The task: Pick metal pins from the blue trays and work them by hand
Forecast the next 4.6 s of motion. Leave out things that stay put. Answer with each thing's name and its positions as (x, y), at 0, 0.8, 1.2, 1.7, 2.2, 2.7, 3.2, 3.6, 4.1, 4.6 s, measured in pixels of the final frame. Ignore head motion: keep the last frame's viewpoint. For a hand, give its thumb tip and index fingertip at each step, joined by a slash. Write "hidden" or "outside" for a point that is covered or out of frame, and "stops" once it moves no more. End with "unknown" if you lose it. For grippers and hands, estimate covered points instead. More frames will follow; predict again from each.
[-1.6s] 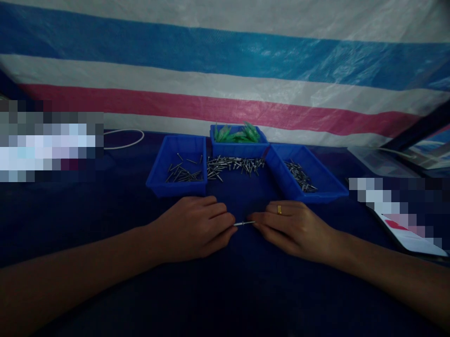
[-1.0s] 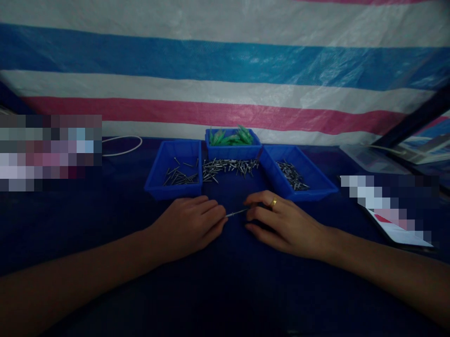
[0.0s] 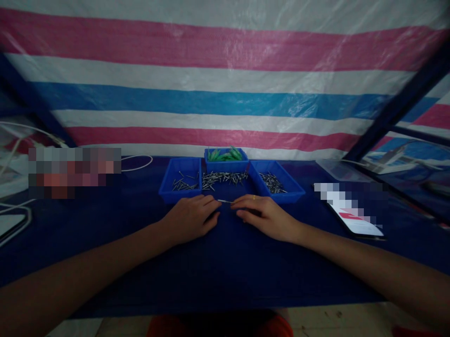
silver metal pin: (225, 201) (226, 214) (228, 209) hidden hidden hidden hidden hidden hidden hidden
silver metal pin: hidden hidden hidden hidden hidden (213, 192) (216, 200) (220, 208) (225, 218) (231, 222)
left hand: (217, 213)/(220, 208) (220, 222)/(222, 221) (217, 219)/(224, 215) (217, 218)/(217, 220) (216, 212)/(220, 200) (219, 212)/(224, 199) (218, 220)/(224, 211) (217, 215)/(220, 210) (217, 223)/(223, 230) (223, 225)/(224, 228)
right hand: (238, 213)/(229, 211) (240, 226)/(232, 223) (239, 224)/(229, 219) (250, 195)/(259, 160) (237, 227)/(226, 213) (236, 226)/(226, 213) (237, 226)/(226, 212) (238, 226)/(227, 213) (239, 226)/(228, 213) (236, 224)/(234, 224)

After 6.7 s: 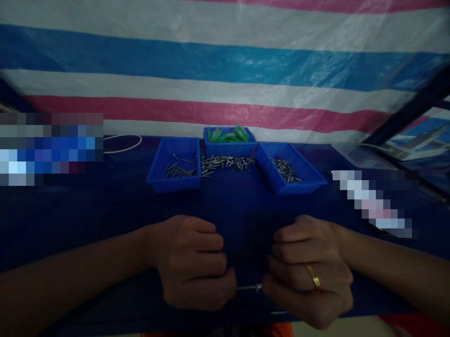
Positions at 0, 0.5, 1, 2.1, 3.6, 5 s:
silver metal pin: (250, 287) (250, 284) (248, 265) (239, 213) (240, 214) (236, 210)
left hand: (231, 287)/(229, 276) (231, 279)/(229, 271) (231, 274)/(229, 262) (228, 217)/(231, 213) (233, 218)/(230, 216) (228, 215)/(223, 215)
right hand: (270, 287)/(268, 288) (268, 281)/(268, 287) (268, 265)/(263, 265) (250, 214)/(245, 210) (247, 219)/(246, 218) (246, 216)/(251, 217)

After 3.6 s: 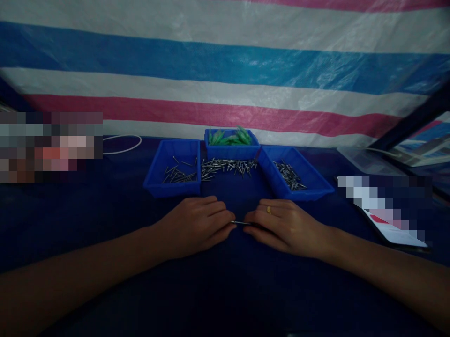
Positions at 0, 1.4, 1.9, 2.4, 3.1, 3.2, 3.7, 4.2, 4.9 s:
silver metal pin: (240, 223) (237, 218) (237, 219) (236, 219) (237, 217) (236, 217) (237, 217) (236, 215) (238, 240)
left hand: (234, 226)/(231, 224) (228, 223)/(223, 222) (229, 223)/(221, 223) (229, 223)/(227, 218) (226, 219)/(222, 219) (226, 221)/(222, 220) (226, 221)/(221, 221) (226, 218)/(220, 220) (235, 240)/(245, 239)
right hand: (248, 229)/(248, 226) (248, 225)/(252, 225) (249, 223)/(255, 228) (250, 225)/(256, 229) (250, 223)/(251, 223) (249, 222)/(251, 223) (250, 222)/(251, 223) (251, 221)/(246, 217) (245, 233)/(241, 233)

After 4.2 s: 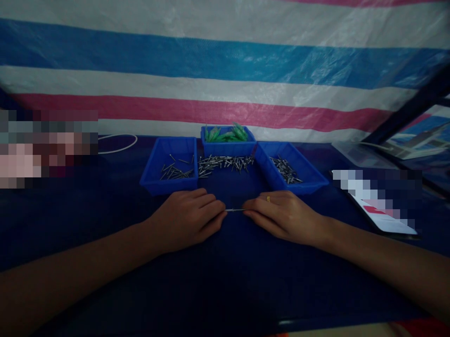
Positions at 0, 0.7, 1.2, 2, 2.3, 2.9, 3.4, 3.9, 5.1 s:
silver metal pin: (234, 210) (237, 233) (234, 217) (236, 212) (236, 210) (234, 210) (236, 214) (239, 218) (237, 210)
left hand: (224, 212)/(218, 215) (234, 233)/(243, 231) (228, 215)/(228, 214) (223, 214)/(220, 216) (223, 212)/(217, 216) (222, 213)/(221, 215) (222, 216)/(221, 217) (224, 221)/(223, 225) (223, 214)/(222, 216)
right hand: (248, 214)/(244, 211) (243, 226)/(239, 227) (242, 228)/(238, 219) (248, 216)/(246, 217) (248, 214)/(247, 214) (246, 215)/(242, 214) (248, 217)/(249, 219) (254, 223)/(247, 222) (250, 212)/(250, 215)

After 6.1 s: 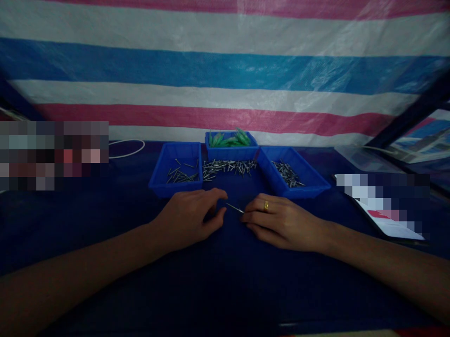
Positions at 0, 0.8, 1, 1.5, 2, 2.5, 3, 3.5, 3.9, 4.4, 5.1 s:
silver metal pin: hidden hidden hidden hidden hidden hidden (226, 204) (232, 212) (237, 220) (240, 220) (236, 217)
left hand: (222, 208)/(225, 201) (220, 213)/(217, 214) (220, 211)/(218, 210) (220, 208)/(221, 187) (215, 205)/(217, 185) (218, 205)/(217, 185) (220, 215)/(226, 211) (233, 223)/(237, 224) (234, 223)/(233, 219) (233, 223)/(233, 221) (228, 217)/(229, 217)
right hand: (251, 227)/(240, 224) (249, 227)/(232, 204) (247, 228)/(232, 207) (246, 226)/(233, 204) (243, 222)/(231, 203) (244, 222)/(232, 202) (245, 222)/(233, 203) (245, 226)/(238, 221) (247, 225)/(242, 225) (248, 225)/(244, 225) (249, 226)/(238, 222)

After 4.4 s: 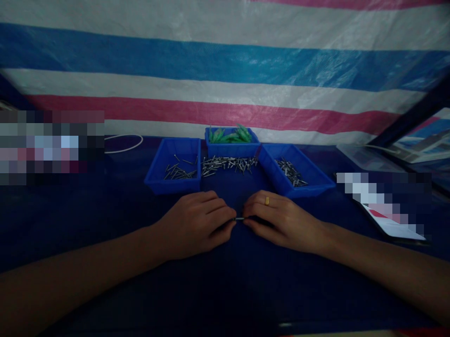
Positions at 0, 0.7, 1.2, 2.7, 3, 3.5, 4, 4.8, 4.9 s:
silver metal pin: (240, 218) (235, 215) (234, 215) (225, 226) (225, 221) (234, 221) (240, 228) (246, 214) (247, 212)
left hand: (232, 222)/(232, 220) (227, 215)/(229, 215) (226, 213)/(228, 213) (214, 227)/(218, 233) (219, 225)/(222, 231) (225, 222)/(228, 225) (233, 226)/(237, 222) (225, 244)/(245, 225) (225, 244)/(245, 226)
right hand: (248, 223)/(244, 223) (249, 224)/(238, 220) (249, 226)/(238, 220) (259, 239)/(234, 241) (258, 239)/(233, 238) (256, 240)/(236, 231) (255, 246)/(234, 238) (256, 230)/(237, 221) (256, 230)/(237, 221)

